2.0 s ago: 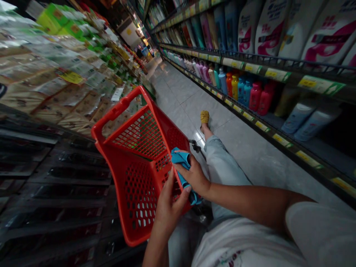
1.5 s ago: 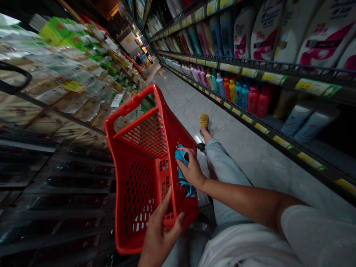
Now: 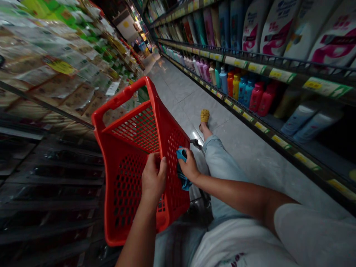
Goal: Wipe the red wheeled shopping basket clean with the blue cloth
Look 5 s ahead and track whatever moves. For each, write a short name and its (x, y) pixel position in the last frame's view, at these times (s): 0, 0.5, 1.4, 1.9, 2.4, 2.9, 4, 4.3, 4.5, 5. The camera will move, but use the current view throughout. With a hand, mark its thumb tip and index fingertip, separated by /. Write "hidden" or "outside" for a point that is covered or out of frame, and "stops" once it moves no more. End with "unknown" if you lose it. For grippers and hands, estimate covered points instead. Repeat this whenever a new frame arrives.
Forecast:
red wheeled shopping basket: (142, 159) (144, 158) (145, 163) (145, 164) (145, 164) (147, 159) (149, 151) (146, 150) (141, 149) (143, 151)
blue cloth: (182, 168) (186, 189) (183, 144) (182, 138) (194, 153) (159, 92) (198, 86) (208, 95) (208, 111) (155, 83)
left hand: (165, 159)/(164, 157) (170, 163)/(167, 160) (163, 145)/(159, 152) (161, 150)/(158, 155) (164, 154)/(160, 159) (168, 150)/(167, 154) (145, 166)/(148, 161) (139, 169)/(140, 166) (147, 165)/(146, 155) (131, 155)/(137, 159)
right hand: (181, 158)/(179, 149) (183, 184)/(179, 174) (180, 132)/(178, 126) (181, 127)/(181, 120) (194, 140)/(193, 136) (164, 97)/(156, 91) (187, 77)/(181, 72) (189, 86)/(182, 86) (184, 99)/(177, 101) (149, 75)/(145, 72)

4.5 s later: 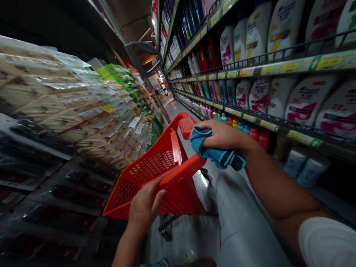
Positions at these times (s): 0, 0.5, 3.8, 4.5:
blue cloth: (214, 151) (176, 126) (204, 198) (204, 183)
left hand: (161, 191)/(160, 181) (150, 180)/(153, 184) unknown
right hand: (198, 141)/(194, 142) (174, 121)/(171, 119) (198, 185)/(193, 180) (204, 168)/(203, 170)

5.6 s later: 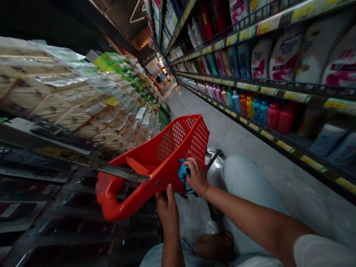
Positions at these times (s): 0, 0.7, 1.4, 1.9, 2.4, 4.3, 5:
red wheeled shopping basket: (164, 159) (162, 169) (166, 167) (163, 168) (162, 169) (163, 163) (158, 183)
blue cloth: (185, 175) (188, 160) (198, 193) (193, 204) hidden hidden (218, 147)
left hand: (169, 186)/(165, 181) (169, 198)/(164, 190) (167, 195)/(163, 190) (164, 197)/(161, 192) (158, 200)/(157, 197) (176, 148)/(169, 155) (173, 179)/(166, 183)
right hand: (186, 175)/(180, 167) (188, 157)/(186, 151) (198, 176)/(199, 171) (194, 190)/(197, 183) unknown

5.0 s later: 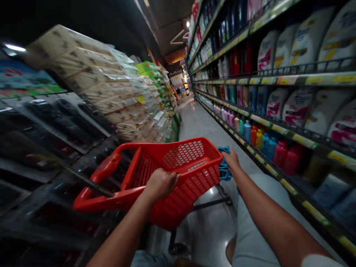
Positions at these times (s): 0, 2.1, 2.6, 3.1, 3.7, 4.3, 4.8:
red wheeled shopping basket: (164, 178) (165, 185) (173, 194) (165, 185) (157, 175) (148, 175) (150, 176)
blue cloth: (224, 164) (231, 194) (208, 167) (191, 145) (172, 124) (126, 148) (159, 157)
left hand: (179, 179)/(171, 180) (201, 227)/(198, 236) (190, 249)/(182, 265) unknown
right hand: (222, 153)/(224, 152) (225, 178)/(227, 175) (212, 173)/(203, 167) (194, 149)/(189, 146) (171, 127)/(169, 123) (129, 150)/(124, 146) (161, 159)/(155, 157)

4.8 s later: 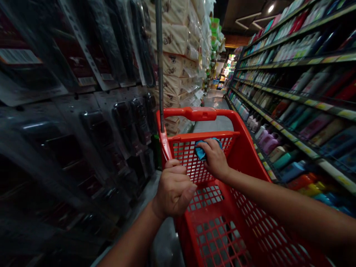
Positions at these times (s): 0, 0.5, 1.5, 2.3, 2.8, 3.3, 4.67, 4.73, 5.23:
red wheeled shopping basket: (220, 197) (230, 195) (237, 198) (240, 205) (239, 205) (238, 205) hidden hidden (231, 203)
blue cloth: (202, 149) (194, 188) (199, 191) (220, 193) (229, 214) (276, 249) (211, 221) (213, 191) (229, 180)
left hand: (193, 187)/(183, 199) (199, 186)/(189, 198) (199, 185)/(191, 197) (204, 189)/(198, 199) unknown
right hand: (204, 154)/(196, 146) (184, 194)/(180, 192) (201, 194)/(197, 192) (221, 205)/(217, 197) (233, 236)/(226, 225) outside (217, 223)/(211, 217) (218, 205)/(214, 198) (229, 194)/(226, 193)

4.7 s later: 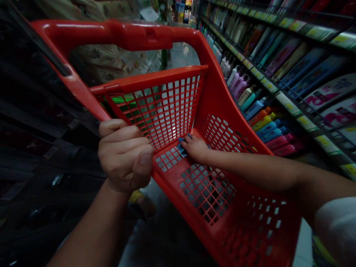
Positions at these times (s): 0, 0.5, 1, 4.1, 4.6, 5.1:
red wheeled shopping basket: hidden (187, 155) (191, 155) (181, 127) hidden hidden
blue cloth: (183, 145) (196, 131) (212, 113) (220, 176) (215, 180) (219, 168)
right hand: (189, 156)/(185, 152) (198, 144)/(196, 144) (217, 130)/(217, 133) (214, 163)/(209, 151) (211, 164)/(206, 156) (218, 154)/(215, 147)

